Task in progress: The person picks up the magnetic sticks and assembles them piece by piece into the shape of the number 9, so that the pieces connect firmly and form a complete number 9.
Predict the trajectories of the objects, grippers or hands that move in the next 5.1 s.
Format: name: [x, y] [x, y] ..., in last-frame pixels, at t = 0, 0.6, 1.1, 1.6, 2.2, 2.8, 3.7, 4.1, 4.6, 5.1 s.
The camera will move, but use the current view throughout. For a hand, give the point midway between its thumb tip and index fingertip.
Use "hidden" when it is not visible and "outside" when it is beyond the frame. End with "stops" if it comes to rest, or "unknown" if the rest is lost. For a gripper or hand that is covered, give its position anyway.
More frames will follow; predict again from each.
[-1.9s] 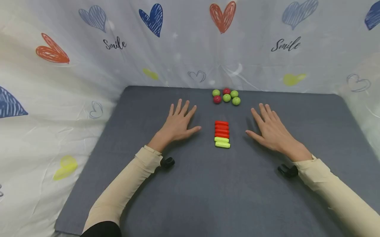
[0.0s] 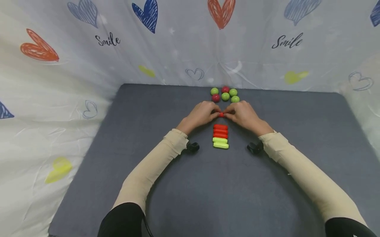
green magnetic ball: [235, 99] [235, 99] [235, 99] [235, 100] [235, 106] [235, 108] stops
left hand: [220, 114] [219, 113] [219, 113] [219, 113] [220, 113] [221, 112] [222, 109] [222, 109] [222, 109] [216, 102]
right hand: [222, 114] [226, 109] [234, 99] [233, 100] [233, 105] [233, 108] stops

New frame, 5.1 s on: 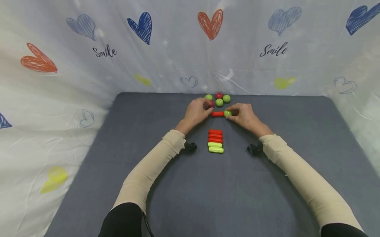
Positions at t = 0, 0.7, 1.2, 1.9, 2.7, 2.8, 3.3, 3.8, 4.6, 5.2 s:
red magnetic ball: [211, 103] [211, 104] [211, 103] [207, 103] [204, 107] [205, 108] [206, 111] stops

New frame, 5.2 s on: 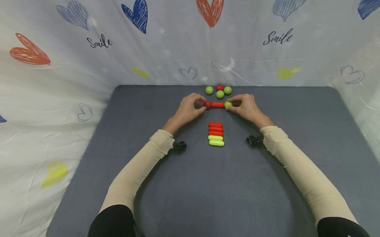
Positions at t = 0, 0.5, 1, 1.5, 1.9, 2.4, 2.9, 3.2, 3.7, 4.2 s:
red magnetic stick: [216, 125] [216, 125] [216, 125] [216, 125] [214, 121] [211, 119] [206, 116] stops
left hand: [205, 106] [216, 122] [216, 125] [216, 125] [215, 121] [212, 119] [207, 116] stops

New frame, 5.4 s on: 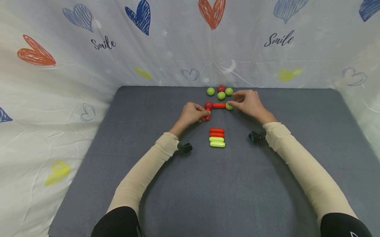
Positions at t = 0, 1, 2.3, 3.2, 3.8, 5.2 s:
green magnetic ball: [229, 92] [229, 92] [242, 96] [229, 117] [214, 118] [210, 118]
right hand: [229, 99] [228, 91] [241, 96] [229, 118] [213, 119] [209, 118]

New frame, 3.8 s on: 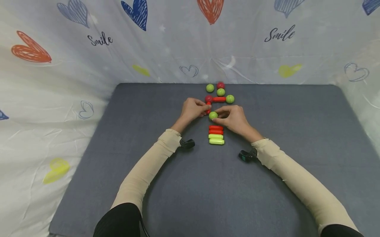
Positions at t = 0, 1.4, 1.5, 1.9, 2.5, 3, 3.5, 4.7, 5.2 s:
red magnetic stick: [216, 128] [216, 128] [216, 128] [216, 128] [216, 128] [216, 128] [216, 128] [220, 123] [222, 119]
left hand: [208, 107] [205, 111] [205, 112] [206, 115] stops
right hand: [212, 116] [208, 116] [208, 116] [208, 116] [209, 115] [215, 123] [213, 127] [217, 124] [219, 120]

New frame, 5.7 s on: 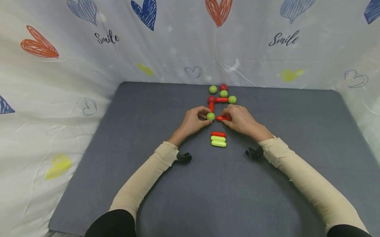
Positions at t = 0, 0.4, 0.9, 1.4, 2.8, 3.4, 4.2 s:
left hand: [211, 117] [210, 117] [210, 117] [210, 117] [211, 99] stops
right hand: [220, 119] [219, 119] [218, 118] [219, 118] [220, 121] [222, 119] [220, 128]

